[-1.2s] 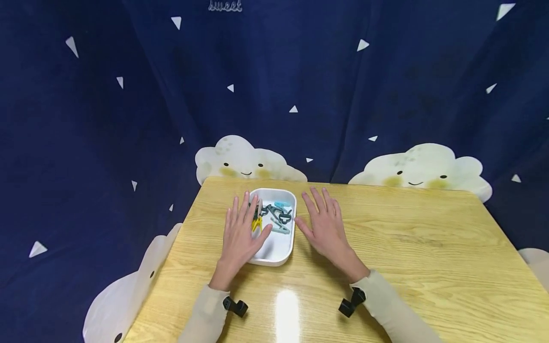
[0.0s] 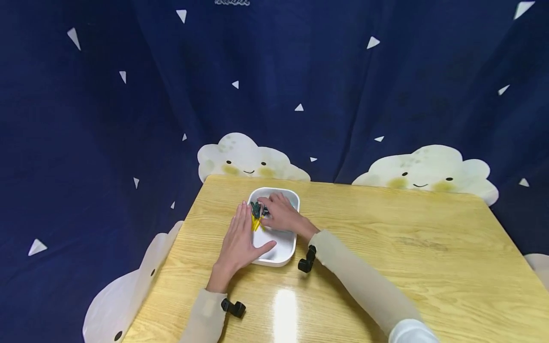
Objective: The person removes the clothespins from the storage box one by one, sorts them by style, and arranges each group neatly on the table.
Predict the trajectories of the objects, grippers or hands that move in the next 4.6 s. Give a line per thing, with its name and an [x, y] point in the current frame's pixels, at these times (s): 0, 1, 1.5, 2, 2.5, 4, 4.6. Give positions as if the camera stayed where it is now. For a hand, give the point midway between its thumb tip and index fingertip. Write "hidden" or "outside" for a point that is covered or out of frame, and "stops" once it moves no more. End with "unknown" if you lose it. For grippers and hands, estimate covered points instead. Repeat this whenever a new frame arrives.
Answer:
dark green cloud-shaped clothespin: [256, 209] [262, 222] [258, 228] stops
right hand: [263, 210] [265, 224] [269, 212] [273, 211] [273, 221] [268, 218] [270, 215]

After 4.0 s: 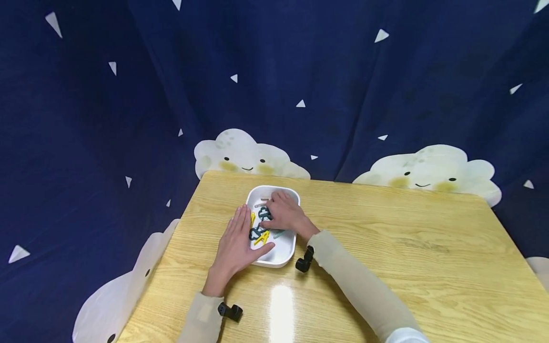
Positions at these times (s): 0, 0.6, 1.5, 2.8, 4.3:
dark green cloud-shaped clothespin: [264, 213] [265, 212] [267, 209] [292, 196] [326, 201]
right hand: [267, 217] [269, 214] [271, 214] [295, 201] [330, 205]

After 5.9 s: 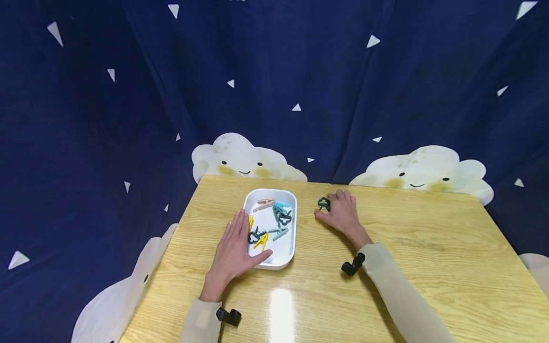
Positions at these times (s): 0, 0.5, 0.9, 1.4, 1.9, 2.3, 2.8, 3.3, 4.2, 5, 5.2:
right hand: [325, 205] [311, 204] [302, 203] [286, 206] [266, 222] [259, 236] [255, 237] [259, 237] [260, 235] [262, 240] [260, 240]

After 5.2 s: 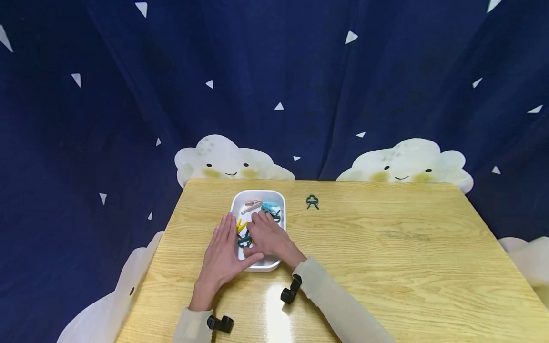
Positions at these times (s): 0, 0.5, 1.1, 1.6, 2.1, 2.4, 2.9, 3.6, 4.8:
dark green cloud-shaped clothespin: [244, 241] [244, 240] [243, 235] [253, 229] [261, 223] [270, 218] [279, 215] [301, 206] [326, 202]
right hand: [250, 242] [248, 239] [249, 235] [258, 229] [266, 221] [273, 217] [283, 214] [306, 207] [331, 202]

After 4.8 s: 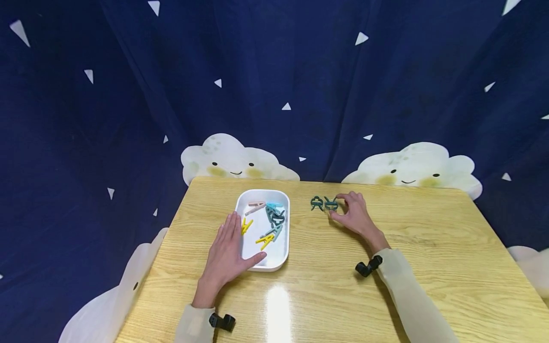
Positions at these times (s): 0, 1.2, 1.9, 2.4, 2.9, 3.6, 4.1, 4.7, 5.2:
dark green cloud-shaped clothespin: [277, 219] [277, 219] [277, 219] [277, 219] [277, 219] [277, 219] [277, 219] [270, 222] [264, 224]
right hand: [336, 204] [336, 204] [336, 204] [337, 202] [332, 206] [299, 214] [284, 216] [277, 214] [272, 219]

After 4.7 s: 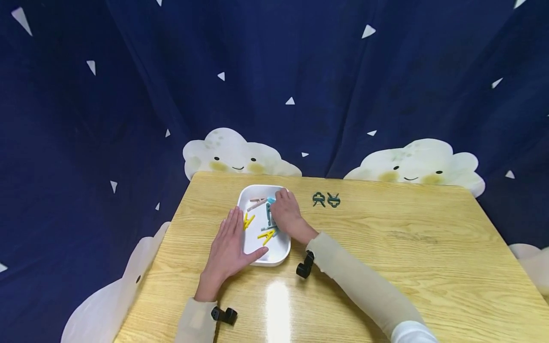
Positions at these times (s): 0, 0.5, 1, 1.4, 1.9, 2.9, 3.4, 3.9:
dark green cloud-shaped clothespin: [272, 217] [266, 220] [259, 219] [256, 224] [254, 224] [255, 224] [256, 222] [254, 215]
right hand: [279, 210] [274, 215] [272, 225] [266, 226] [263, 231] [259, 229] [261, 227] [258, 219]

